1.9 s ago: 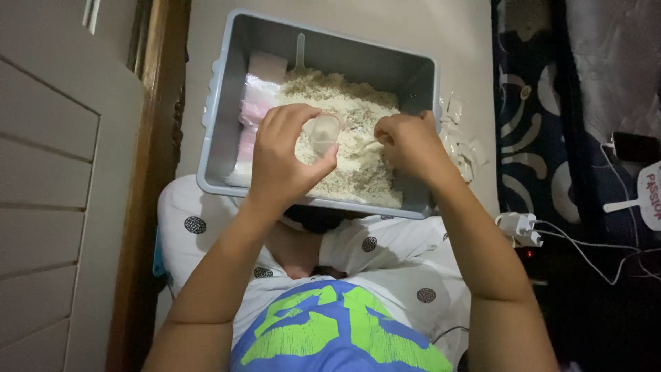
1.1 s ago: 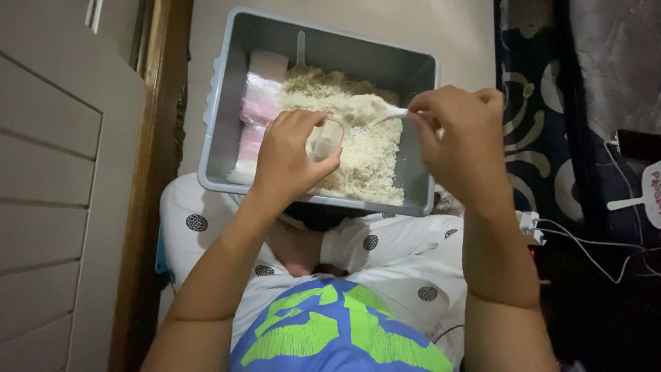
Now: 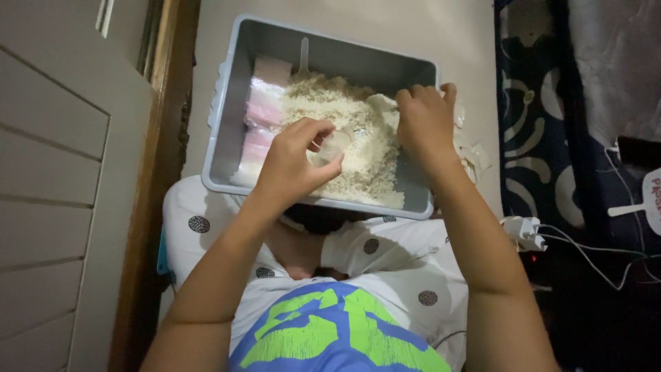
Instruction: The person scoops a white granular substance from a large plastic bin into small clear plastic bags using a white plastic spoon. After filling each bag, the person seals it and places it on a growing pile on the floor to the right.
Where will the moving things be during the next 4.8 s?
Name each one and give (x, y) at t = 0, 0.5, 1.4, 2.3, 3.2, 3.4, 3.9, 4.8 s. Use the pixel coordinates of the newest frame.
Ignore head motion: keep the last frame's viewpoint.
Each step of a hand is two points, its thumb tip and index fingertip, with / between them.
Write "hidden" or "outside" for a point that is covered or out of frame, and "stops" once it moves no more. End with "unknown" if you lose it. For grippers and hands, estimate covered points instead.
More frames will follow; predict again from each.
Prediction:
white plastic spoon: (390, 105) (374, 133) (384, 128) (379, 156) (364, 140) stops
small clear zip bag: (330, 147) (337, 152) (330, 151) (331, 148) (349, 150) (348, 156) (346, 154) (341, 158)
left hand: (343, 157)/(334, 130) (344, 167)/(338, 132) (342, 160)/(324, 124) (339, 158)/(323, 125) (331, 142)/(322, 147) (333, 144)/(339, 135) (333, 150)/(334, 148) (330, 153)/(325, 154)
right hand: (407, 110)/(402, 106) (385, 131)/(379, 126) (405, 137)/(394, 131) (387, 151)/(387, 149) (363, 154)/(360, 155) (363, 157)/(355, 157) (367, 155)/(368, 140) (359, 160)/(363, 178)

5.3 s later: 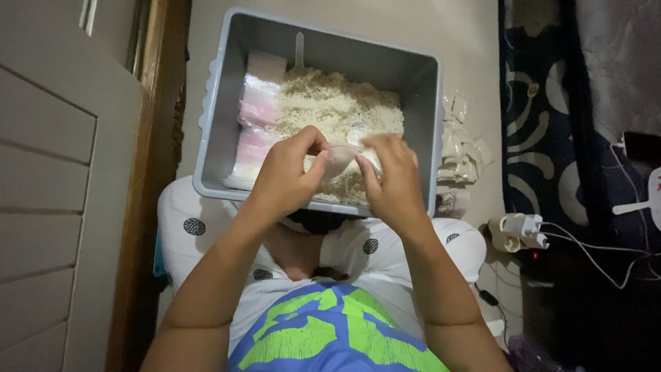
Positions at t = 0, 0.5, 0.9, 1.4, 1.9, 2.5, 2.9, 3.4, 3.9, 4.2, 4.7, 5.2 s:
small clear zip bag: (340, 160) (341, 165) (349, 158) (348, 170) (350, 164) (352, 164) (349, 155) (357, 140) (355, 148) (353, 156) (351, 174) (358, 171)
left hand: (327, 154)/(326, 156) (330, 159)/(336, 157) (332, 152)/(334, 145) (343, 165)/(341, 162) (336, 152)/(332, 154) (332, 147)/(330, 149) (347, 177)/(337, 170) (344, 175)/(343, 158) (344, 167)/(341, 164) (347, 164)/(340, 165) (348, 166)/(346, 164) (352, 168)/(350, 147)
right hand: (358, 158)/(359, 143) (357, 157)/(356, 162) (370, 151)/(365, 158) (353, 160)/(349, 166) (371, 153)/(363, 163) (376, 155)/(370, 164) (384, 148)/(373, 145) (352, 172)/(356, 180) (360, 168)/(356, 165) (364, 168)/(361, 170) (365, 160)/(360, 167) (363, 164)/(356, 163)

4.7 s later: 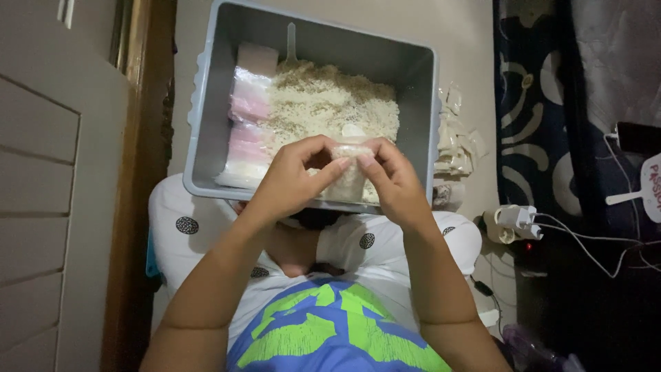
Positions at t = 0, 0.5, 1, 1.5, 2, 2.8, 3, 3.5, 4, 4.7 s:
small clear zip bag: (348, 170) (354, 167) (358, 150) (353, 141) (358, 160) (350, 174) (343, 162) (339, 153) (340, 163) (358, 162)
left hand: (345, 162)/(343, 160) (349, 164)/(347, 142) (351, 172)/(341, 119) (348, 175)/(339, 109) (351, 173)/(338, 110) (344, 161)/(327, 106) (330, 149)/(311, 102) (354, 167)/(347, 146) (335, 140)/(335, 153) (311, 132)/(327, 160)
right hand: (363, 155)/(357, 162) (361, 160)/(353, 158) (357, 158)/(345, 154) (353, 163)/(351, 157) (356, 165)/(349, 154) (354, 165)/(345, 152) (341, 182)/(341, 177) (344, 186)/(350, 182) (340, 187)/(346, 186) (375, 181)/(364, 172)

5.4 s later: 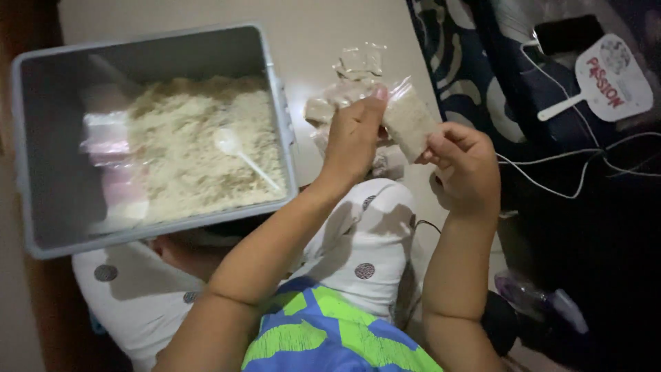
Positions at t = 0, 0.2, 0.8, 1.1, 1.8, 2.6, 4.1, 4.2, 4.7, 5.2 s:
small clear zip bag: (408, 120) (422, 113) (364, 95) (359, 87) (353, 88) stops
small clear zip bag: hidden hidden hidden hidden hidden hidden (92, 144) (88, 140) (201, 162) (195, 155)
left hand: (385, 95)/(397, 123) (391, 95)/(398, 120) (344, 90)/(343, 94) (340, 83)/(339, 86) (338, 99)/(330, 94) (248, 167)/(255, 150) (77, 143)/(84, 150) (34, 139)/(60, 138) (190, 171)/(186, 173) (212, 185)/(204, 184)
right hand: (429, 137)/(423, 138) (436, 134)/(432, 135) (368, 119)/(362, 121) (359, 115)/(355, 115) (369, 110)/(365, 113) (271, 143)/(271, 145) (193, 172)/(204, 165) (197, 172)/(208, 174) (198, 171)/(203, 171) (211, 172)/(209, 175)

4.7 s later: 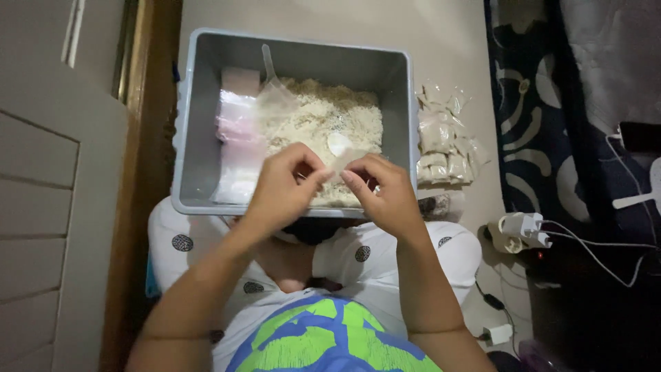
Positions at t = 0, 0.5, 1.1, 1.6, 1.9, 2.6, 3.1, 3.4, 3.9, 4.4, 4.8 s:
small clear zip bag: (343, 165) (341, 158) (348, 161) (345, 172) (346, 175) (344, 179) (342, 185) (348, 183) (349, 178) (343, 177) (333, 170)
left hand: (328, 171)/(323, 171) (347, 188)/(340, 185) (348, 194)/(342, 195) (348, 193)/(341, 192) (350, 185)/(341, 177) (333, 177)/(342, 164) (336, 177)/(345, 167) (344, 194)/(357, 158) (348, 197)/(355, 162) (345, 192)/(352, 156) (313, 179)/(318, 144)

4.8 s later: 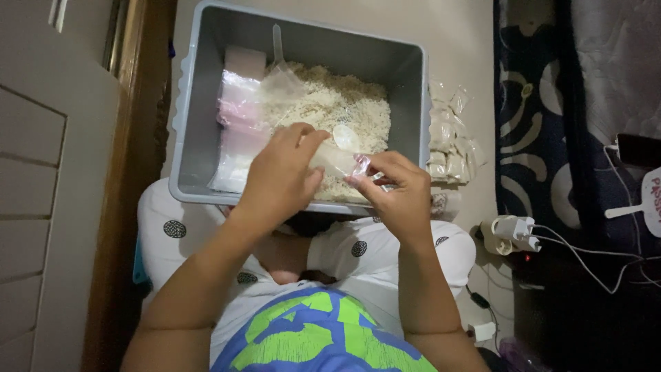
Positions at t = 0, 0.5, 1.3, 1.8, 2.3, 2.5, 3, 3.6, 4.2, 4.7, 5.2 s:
white plastic spoon: (350, 144) (350, 144) (361, 159) (370, 134) (358, 157) (354, 153) (361, 155) (328, 178) (364, 135) (360, 109) (349, 128)
small clear zip bag: (341, 162) (354, 173) (290, 144) (298, 148) (302, 149) (301, 150) (299, 150) (306, 155) (305, 155) (309, 151) (308, 148)
left hand: (318, 170)/(326, 134) (352, 180)/(357, 153) (318, 162)/(300, 116) (326, 172)/(308, 121) (326, 176)/(310, 123) (324, 175)/(310, 123) (320, 171)/(305, 126) (318, 171)/(309, 135) (316, 167)/(304, 132) stops
right hand: (346, 178)/(358, 156) (346, 178)/(352, 161) (371, 169)/(369, 160) (394, 147)/(392, 147) (379, 161)/(377, 159) (375, 151)/(372, 151) (389, 151)/(384, 146) (377, 157)/(370, 146) (420, 124)/(417, 124) (380, 99)/(379, 93) (372, 117)/(367, 109)

